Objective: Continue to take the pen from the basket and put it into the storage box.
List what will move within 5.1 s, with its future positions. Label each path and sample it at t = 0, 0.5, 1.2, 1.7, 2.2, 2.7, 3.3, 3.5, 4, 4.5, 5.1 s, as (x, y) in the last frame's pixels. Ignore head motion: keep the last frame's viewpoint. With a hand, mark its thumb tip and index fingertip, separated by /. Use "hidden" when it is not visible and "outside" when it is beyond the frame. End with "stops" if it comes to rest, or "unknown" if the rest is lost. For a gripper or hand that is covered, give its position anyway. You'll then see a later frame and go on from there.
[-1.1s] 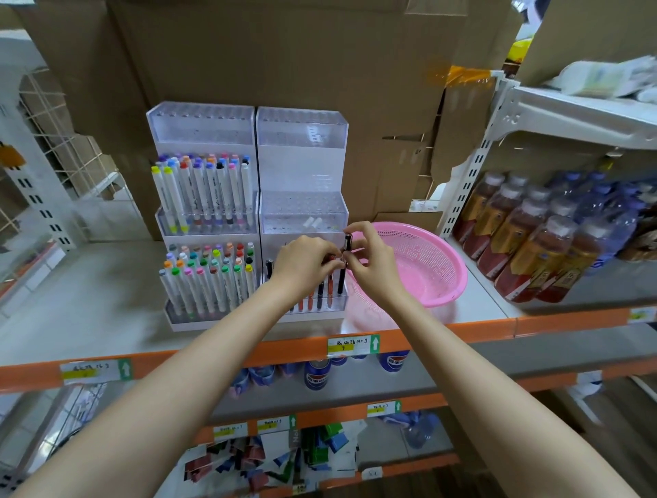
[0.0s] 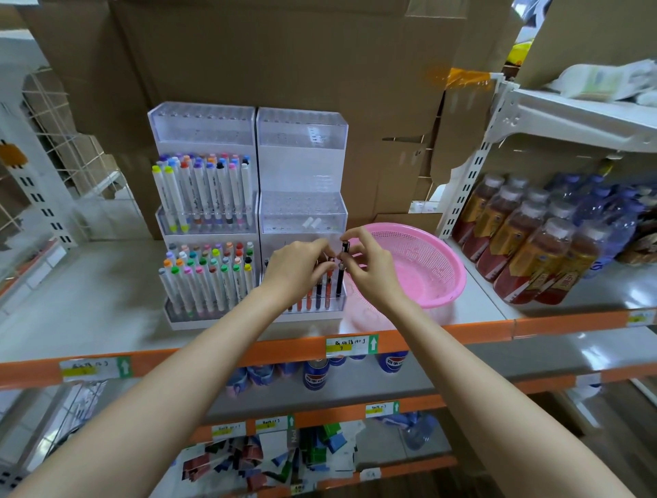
black pen: (342, 272) (340, 281) (339, 282) (339, 284) (338, 285) (338, 285) (338, 289) (336, 283) stops
left hand: (336, 259)/(330, 253) (334, 260)/(328, 255) (333, 259)/(329, 256) (332, 260)/(328, 256) (333, 259)/(328, 256) (329, 261)/(329, 252) (326, 264)/(321, 257) (323, 263)/(318, 257) (305, 269)/(300, 259) (294, 268)/(288, 258) (274, 263)/(270, 256)
right hand: (343, 253)/(343, 242) (344, 266)/(342, 256) (352, 266)/(345, 257) (350, 268)/(346, 260) (344, 270)/(341, 259) (344, 268)/(340, 258) (329, 271)/(330, 268) (329, 271)/(330, 266) (309, 266)/(308, 261) (293, 267)/(293, 260) (275, 267)/(276, 262)

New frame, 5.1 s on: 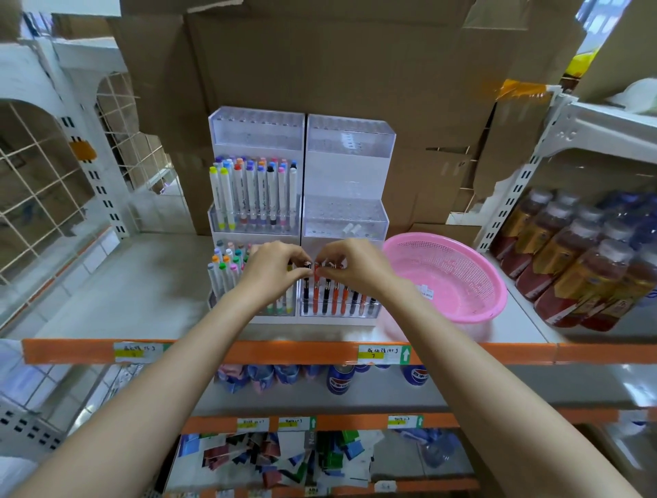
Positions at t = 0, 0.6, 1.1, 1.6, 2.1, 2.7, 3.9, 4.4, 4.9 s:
left hand: (315, 266)/(311, 259) (241, 265)/(248, 247) (232, 275)/(237, 265) (233, 251)/(240, 245) (226, 265)/(242, 239) (250, 273)/(254, 239) (240, 176)/(247, 158) (249, 169)/(256, 158) (244, 191)/(248, 160)
right hand: (315, 270)/(316, 265) (287, 264)/(282, 247) (270, 266)/(261, 262) (243, 260)/(261, 262) (255, 250)/(252, 241) (252, 256)/(257, 240) (257, 182)/(253, 151) (264, 181)/(265, 156) (264, 197)/(267, 159)

